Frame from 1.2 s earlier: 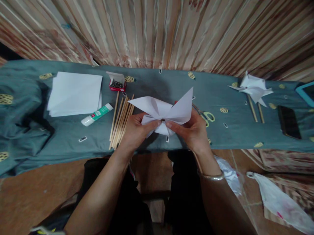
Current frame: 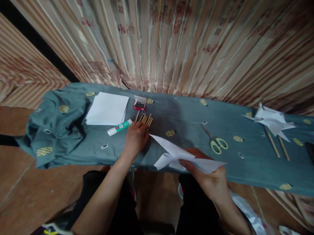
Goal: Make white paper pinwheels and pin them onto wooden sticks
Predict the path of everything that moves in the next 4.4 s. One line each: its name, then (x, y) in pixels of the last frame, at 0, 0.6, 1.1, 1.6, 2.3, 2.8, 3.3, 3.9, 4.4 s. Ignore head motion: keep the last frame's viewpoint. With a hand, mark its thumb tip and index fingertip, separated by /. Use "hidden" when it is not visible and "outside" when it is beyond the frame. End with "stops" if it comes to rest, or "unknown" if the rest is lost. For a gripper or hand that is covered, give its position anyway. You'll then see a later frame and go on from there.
white paper pinwheel: (180, 158) (177, 163) (191, 169) (198, 169) (199, 164) (197, 166) (193, 167) (188, 169) (188, 168)
wooden stick: hidden (164, 130) (184, 147) (190, 150) (191, 151) (191, 153) (188, 151) (185, 152) (187, 154)
left hand: (148, 132)/(148, 130) (160, 135)/(162, 135) (184, 155)/(177, 153) (188, 164)/(179, 160) (188, 165)/(185, 162) (189, 165)/(175, 163) (188, 163)/(179, 159) (182, 157)/(178, 156) (185, 162)/(178, 160)
right hand: (182, 161)/(181, 157) (184, 165)/(179, 163) (201, 174)/(195, 161) (206, 173)/(206, 158) (208, 168)/(205, 157) (205, 170)/(203, 160) (204, 170)/(200, 161) (200, 172)/(195, 164) (198, 170)/(196, 162)

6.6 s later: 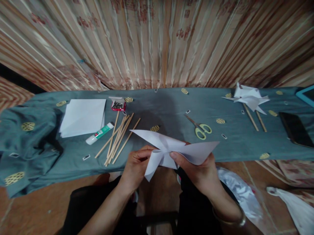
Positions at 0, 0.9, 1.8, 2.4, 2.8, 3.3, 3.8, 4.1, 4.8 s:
white paper pinwheel: (168, 150) (161, 156) (155, 161) (155, 162) (148, 171) (148, 169) (150, 161) (150, 161) (151, 158)
wooden stick: hidden (143, 203) (145, 211) (146, 212) (142, 224) (146, 218) (151, 202) stops
left hand: (164, 157)/(162, 161) (160, 173)/(160, 172) (156, 180)/(154, 179) (156, 183)/(154, 179) (152, 193)/(152, 188) (152, 189)/(152, 185) (155, 177)/(155, 171) (155, 178)/(154, 172) (155, 176)/(153, 171)
right hand: (173, 154)/(174, 155) (162, 159)/(163, 156) (157, 160)/(159, 160) (156, 161)/(158, 161) (151, 174)/(150, 166) (151, 170)/(151, 167) (154, 161)/(158, 161) (154, 160)/(157, 160) (155, 159)/(156, 156)

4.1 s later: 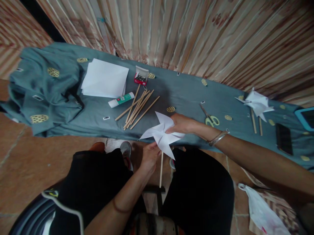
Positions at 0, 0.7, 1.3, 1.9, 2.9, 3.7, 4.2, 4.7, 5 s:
left hand: (169, 145)/(166, 142) (169, 143)/(166, 141) (168, 142)/(165, 141) (168, 142)/(165, 140) (168, 143)/(166, 141) (167, 144)/(165, 149) stops

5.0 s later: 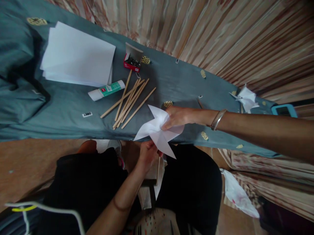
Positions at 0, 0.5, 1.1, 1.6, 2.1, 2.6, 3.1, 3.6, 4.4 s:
white paper pinwheel: (160, 129) (167, 128) (176, 103) (191, 82) (185, 63) (198, 53) (211, 89) (211, 93) (205, 71)
wooden stick: (159, 162) (160, 160) (166, 142) (178, 116) (178, 104) (182, 98) (186, 109) (185, 112) (179, 108)
left hand: (166, 142)/(162, 151) (171, 146)/(167, 149) (179, 128)/(171, 127) (187, 107)/(181, 105) (190, 91)/(180, 90) (189, 100)/(182, 96) (186, 114)/(185, 111) (187, 115)/(187, 113) (185, 107)/(183, 104)
right hand: (163, 130)/(164, 129) (169, 131)/(168, 124) (204, 90)/(199, 84) (210, 98)/(206, 92) (170, 118)/(168, 122) (190, 106)/(182, 115) (246, 98)/(284, 59) (241, 98)/(260, 67) (242, 104)/(226, 104)

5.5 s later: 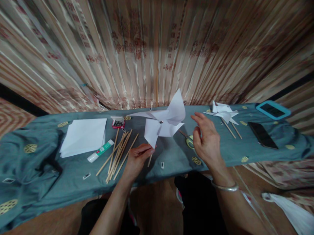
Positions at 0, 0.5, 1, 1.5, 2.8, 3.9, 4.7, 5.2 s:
white paper pinwheel: (161, 121) (161, 120) (161, 121) (160, 120) (209, 86) (213, 112) (208, 113) (208, 113)
wooden stick: (152, 153) (154, 148) (153, 154) (153, 150) (207, 115) (216, 122) (214, 132) (214, 132)
left hand: (155, 150)/(156, 148) (156, 149)/(157, 146) (156, 150)/(157, 149) (156, 149)/(157, 146) (156, 148)/(153, 141) (160, 156)/(159, 148) (125, 153)/(130, 147) (113, 153)/(118, 146)
right hand: (196, 130)/(190, 117) (177, 141)/(167, 131) (195, 132)/(186, 122) (175, 142)/(166, 132) (204, 121)/(205, 124) (209, 130)/(211, 133) (140, 144)/(138, 143) (93, 214)/(93, 218)

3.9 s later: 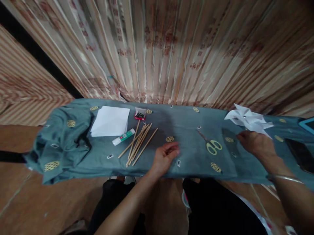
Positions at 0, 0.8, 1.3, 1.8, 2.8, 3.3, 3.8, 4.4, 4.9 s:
wooden stick: (246, 129) (245, 139) stops
square white paper sheet: (111, 121) (111, 121) (111, 121) (111, 121) (108, 119) (113, 112) (106, 86) (109, 123) (109, 122)
left hand: (181, 151)/(179, 144) (146, 142)/(150, 138) (136, 139)/(141, 135) (166, 159)/(170, 157) (172, 161)/(178, 162) (175, 160)/(179, 163) (177, 162)/(182, 158) (179, 167)/(184, 164) (181, 168)/(183, 160)
right hand: (234, 136)/(237, 140) (159, 137)/(156, 136) (131, 185)/(127, 189) (112, 134)/(113, 133) (116, 129)/(121, 130) (119, 116)/(124, 119) (112, 111)/(112, 114) (116, 131)/(118, 132) (115, 139)/(113, 130)

